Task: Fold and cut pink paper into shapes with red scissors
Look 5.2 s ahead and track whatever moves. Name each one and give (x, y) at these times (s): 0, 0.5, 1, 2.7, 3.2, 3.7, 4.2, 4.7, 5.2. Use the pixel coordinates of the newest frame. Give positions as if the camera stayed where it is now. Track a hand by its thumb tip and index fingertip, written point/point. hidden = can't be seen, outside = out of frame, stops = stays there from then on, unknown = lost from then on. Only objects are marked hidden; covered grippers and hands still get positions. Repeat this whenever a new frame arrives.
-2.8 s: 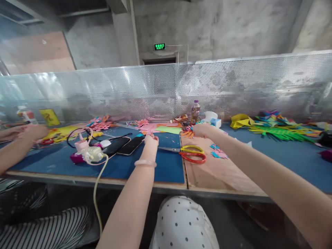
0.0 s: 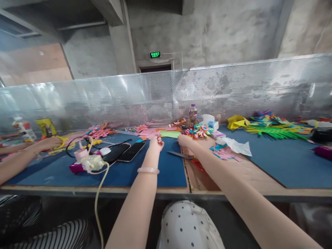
pink paper sheet: (157, 135) (173, 133) (187, 141) (185, 138) (184, 136) (188, 139) (176, 141) stops
left hand: (159, 134)/(159, 135) (177, 134)/(176, 138) (190, 142)/(189, 142) (187, 140)/(186, 140) (182, 133)/(182, 132) (184, 139)/(183, 140) (173, 144)/(172, 143) (174, 145)/(174, 143) (175, 143)/(175, 142)

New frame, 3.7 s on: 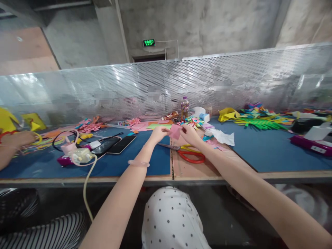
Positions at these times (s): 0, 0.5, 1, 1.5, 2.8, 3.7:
pink paper sheet: (175, 131) (165, 134) (165, 135) (165, 135) (166, 134) (170, 126)
left hand: (172, 132)/(171, 133) (162, 137)/(161, 136) (163, 138)/(163, 136) (164, 136)/(164, 135) (162, 136)/(161, 138) (170, 123)/(175, 131)
right hand: (181, 130)/(181, 132) (169, 131)/(169, 134) (170, 135)/(171, 138) (169, 135)/(171, 138) (170, 133)/(168, 125) (168, 127)/(170, 131)

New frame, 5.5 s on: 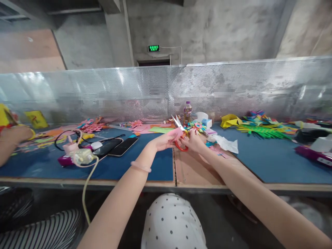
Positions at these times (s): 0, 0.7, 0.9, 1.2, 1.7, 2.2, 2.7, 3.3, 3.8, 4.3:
pink paper sheet: (176, 134) (165, 123) (165, 123) (166, 124) stops
scissors with red and yellow handles: (182, 136) (190, 137) stops
left hand: (179, 134)/(183, 133) (167, 122)/(164, 130) (167, 122)/(164, 129) (168, 123)/(166, 129) (168, 123)/(166, 130) (169, 124)/(168, 127) (170, 125)/(168, 128) (170, 125)/(168, 129) (170, 125)/(167, 132) (170, 126)/(167, 132)
right hand: (180, 139)/(186, 135) (186, 137)/(191, 142) (186, 139)/(191, 144) (186, 139)/(190, 143) (186, 139)/(190, 143) (187, 138)/(189, 142) (186, 139)/(189, 143) stops

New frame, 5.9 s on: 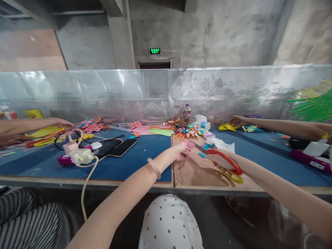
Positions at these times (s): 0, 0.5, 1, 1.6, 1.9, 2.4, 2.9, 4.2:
pink paper sheet: (189, 145) (177, 136) (167, 128) (171, 129) (170, 137) (170, 136) (171, 134) (173, 135)
scissors with red and yellow handles: (215, 158) (213, 155) (170, 148) stops
right hand: (207, 155)/(209, 161) (201, 154)/(211, 159) (165, 146)/(167, 146) (175, 128)/(175, 131) (174, 134)/(175, 137) (173, 133)/(173, 134) (174, 133)/(177, 132) (177, 138)/(177, 138)

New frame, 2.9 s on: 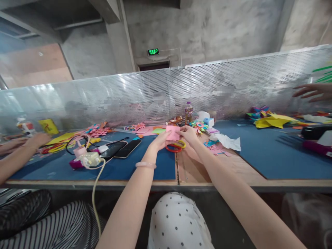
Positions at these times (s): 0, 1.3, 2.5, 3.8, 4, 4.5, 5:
pink paper sheet: (173, 133) (175, 134) (178, 132) (179, 134) (179, 135) stops
left hand: (174, 131)/(178, 130) (177, 135)/(176, 130) (178, 133)/(176, 129) (178, 135)/(178, 131) (178, 136)/(177, 130) (178, 131)/(181, 131) (183, 138)/(186, 137)
right hand: (176, 131)/(179, 131) (179, 136)/(179, 137) (182, 132)/(182, 133) (183, 132)/(187, 128) (182, 133)/(186, 129) (186, 131)/(189, 126) (183, 136)/(185, 127)

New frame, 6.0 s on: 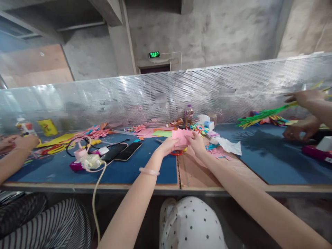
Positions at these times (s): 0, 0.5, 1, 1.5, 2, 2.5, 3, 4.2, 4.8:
left hand: (183, 138)/(186, 138) (182, 137)/(182, 135) (182, 138)/(180, 133) (182, 138)/(184, 137) (181, 141)/(180, 135) (180, 136)/(178, 133) (182, 136)/(182, 135) (181, 135)/(182, 132) (182, 141)/(182, 136)

